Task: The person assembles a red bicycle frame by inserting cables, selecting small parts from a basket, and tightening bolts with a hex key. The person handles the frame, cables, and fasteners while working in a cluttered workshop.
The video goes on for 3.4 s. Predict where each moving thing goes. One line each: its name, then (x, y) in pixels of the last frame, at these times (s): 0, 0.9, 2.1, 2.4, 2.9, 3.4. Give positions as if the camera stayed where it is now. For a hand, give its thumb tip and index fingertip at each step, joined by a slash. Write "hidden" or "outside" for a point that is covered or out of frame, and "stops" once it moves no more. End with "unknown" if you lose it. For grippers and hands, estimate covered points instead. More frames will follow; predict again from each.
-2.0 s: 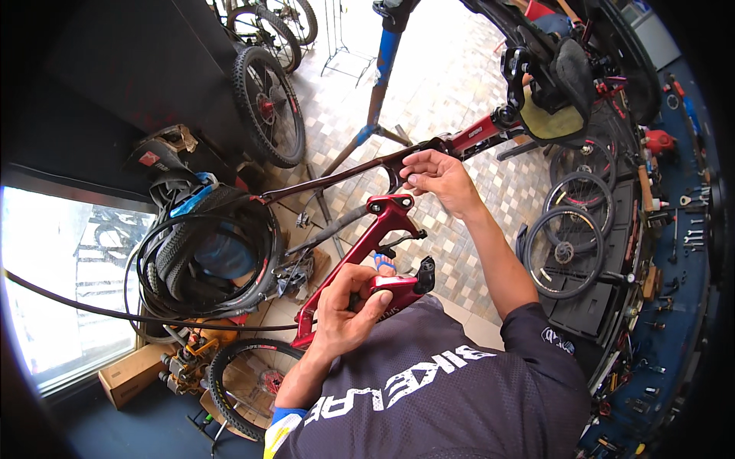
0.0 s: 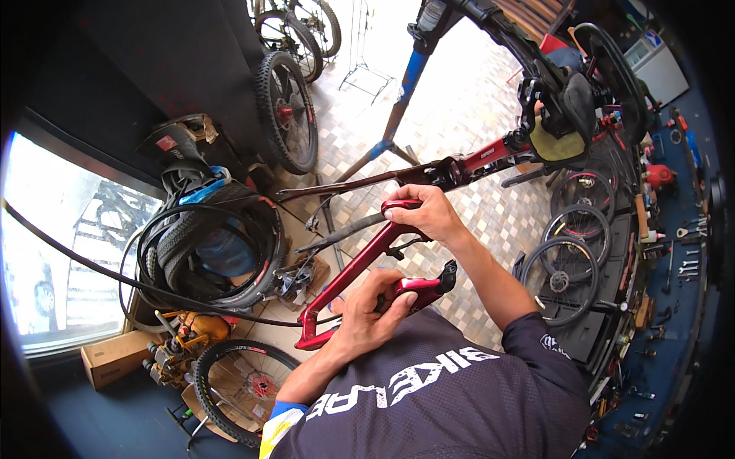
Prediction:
red bicycle rear swingarm: (367, 262) (398, 215) (347, 233) (347, 231) (346, 235) (342, 234)
left hand: (413, 296)/(402, 277) (410, 272)/(397, 239) (313, 264)/(311, 249) (318, 257)/(315, 245) stops
right hand: (390, 213)/(389, 204) (384, 142)/(386, 130) (286, 194)/(288, 191) (290, 191)/(293, 188) (286, 195)/(288, 191) (281, 196)/(284, 193)

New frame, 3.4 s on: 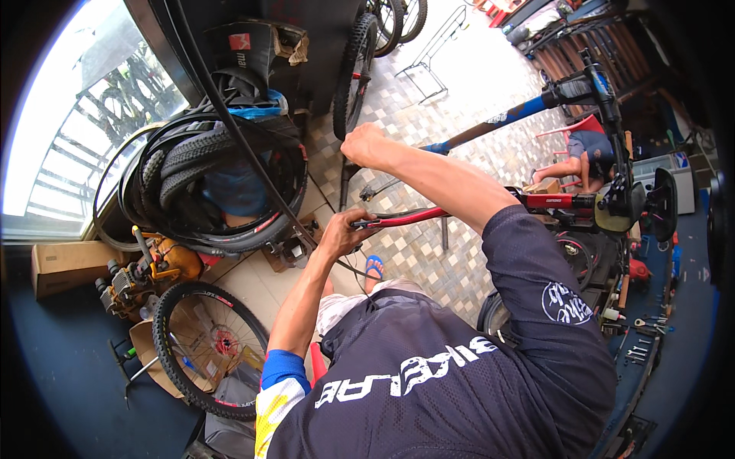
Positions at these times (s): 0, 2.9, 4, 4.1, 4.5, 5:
red bicycle rear swingarm: (408, 217) (434, 215) (433, 213) (433, 212) (433, 209) (421, 217)
right hand: (358, 154)/(358, 152) (394, 151)/(395, 149) (387, 154)/(386, 146) (388, 153)/(387, 145) (385, 150)/(383, 144) (371, 155)/(370, 155)

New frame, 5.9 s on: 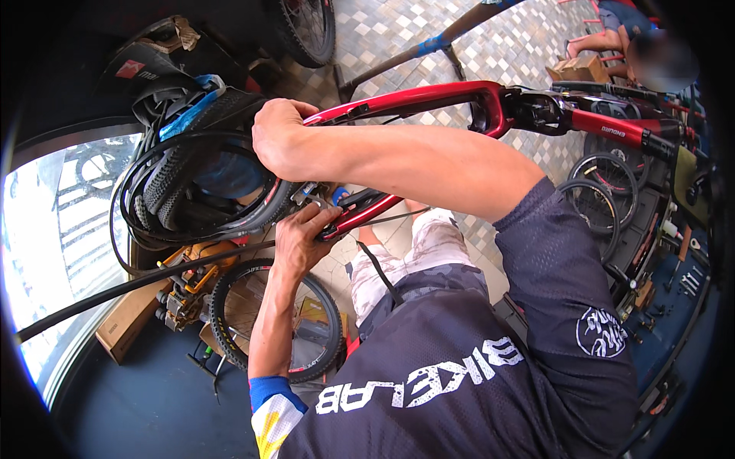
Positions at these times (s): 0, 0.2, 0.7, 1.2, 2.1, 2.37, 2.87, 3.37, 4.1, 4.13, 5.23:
red bicycle rear swingarm: (413, 101) (414, 101) (412, 105) (410, 104) (433, 94) (435, 93) (428, 97) (418, 92) (423, 106) (423, 107) (422, 100)
left hand: (337, 233)/(338, 210) (337, 233)/(338, 211) (332, 230)/(334, 207) (337, 227)/(337, 205) (340, 209)/(332, 200) (341, 209)/(333, 200) (341, 210)/(334, 201) (344, 211)/(339, 201) (348, 227)/(342, 212) stops
right hand: (302, 143)/(299, 135) (301, 143)/(298, 133) (299, 142)/(298, 132) (308, 137)/(300, 131) (284, 126)/(282, 114) (287, 125)/(284, 111) (305, 122)/(298, 114) (306, 130)/(298, 124) (317, 142)/(311, 134) (317, 142)/(311, 133) (313, 137)/(308, 128)

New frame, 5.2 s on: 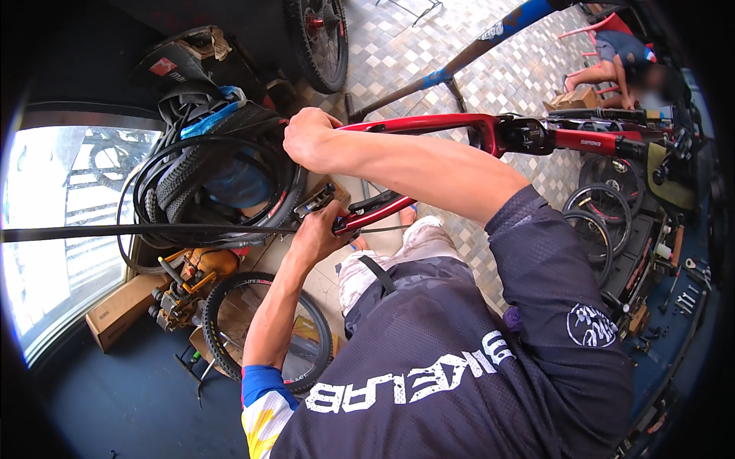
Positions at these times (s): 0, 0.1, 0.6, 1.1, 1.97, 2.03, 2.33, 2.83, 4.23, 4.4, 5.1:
red bicycle rear swingarm: (419, 123) (418, 122) (415, 126) (415, 123) (419, 128) (418, 127) (417, 122) (422, 120) (488, 444) (483, 442) (516, 439)
left hand: (350, 229)/(343, 214) (351, 230)/(344, 214) (350, 230)/(343, 217) (351, 229)/(345, 215) (351, 234)/(344, 220) (351, 232)/(344, 218) (349, 226)/(344, 212) (341, 225)/(340, 211) outside/(491, 458) outside/(485, 458) (524, 449)/(525, 445)
right hand: (323, 149)/(320, 141) (323, 148)/(319, 142) (324, 150)/(321, 144) (324, 148)/(320, 142) (331, 152)/(324, 146) (331, 150)/(324, 144) (331, 144)/(324, 138) (320, 141)/(316, 135) (498, 437)/(497, 434) (485, 437)/(484, 435) (516, 431)/(514, 428)

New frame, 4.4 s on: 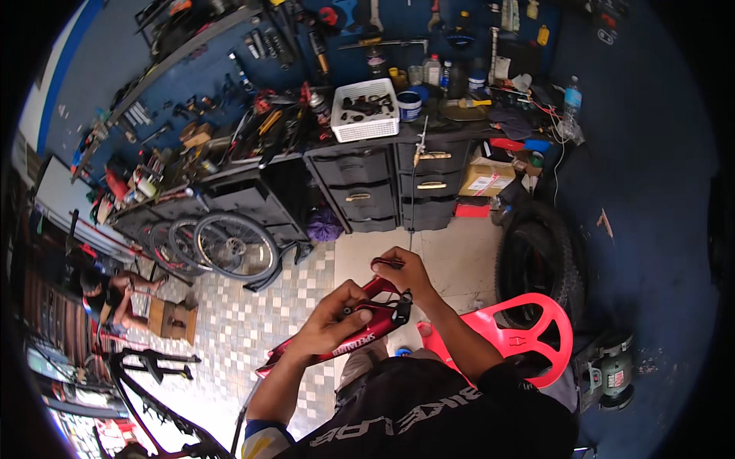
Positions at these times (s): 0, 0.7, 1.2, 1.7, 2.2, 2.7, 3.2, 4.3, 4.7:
red bicycle rear swingarm: (350, 330) (347, 183) (359, 130) (378, 122) (378, 110) (377, 110) stops
left hand: (368, 314)/(363, 307) (337, 159)/(334, 163) (352, 114)/(346, 129) (373, 97)/(369, 122) (385, 88)/(381, 111) (404, 95)/(396, 103) (411, 86)/(402, 90) stops
right hand: (374, 267)/(377, 264) (355, 167)/(359, 168) (353, 133)/(354, 136) (366, 133)/(366, 137) (373, 117)/(371, 120) (383, 109)/(380, 111) (387, 107)/(384, 111) (383, 106)/(373, 108) (385, 103)/(374, 108)

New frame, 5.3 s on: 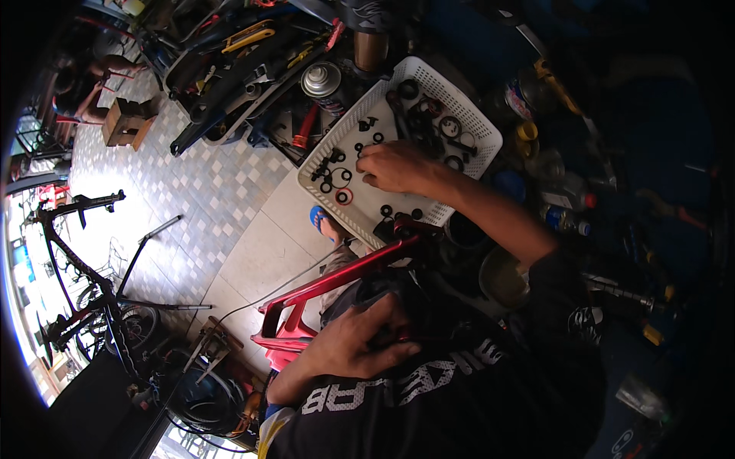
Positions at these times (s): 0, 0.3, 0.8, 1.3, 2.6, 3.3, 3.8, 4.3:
small black washer: (361, 170) (346, 175) (356, 179) stops
small black washer: hidden hidden hidden hidden (366, 169) (375, 164) (369, 181) (379, 193)
right hand: (367, 180)/(365, 169) (349, 184)/(346, 169) (370, 175)/(366, 170) (378, 174)/(373, 172) (379, 171)/(376, 183) (378, 166)/(375, 156) (370, 187)/(370, 177) (384, 193)/(380, 185)

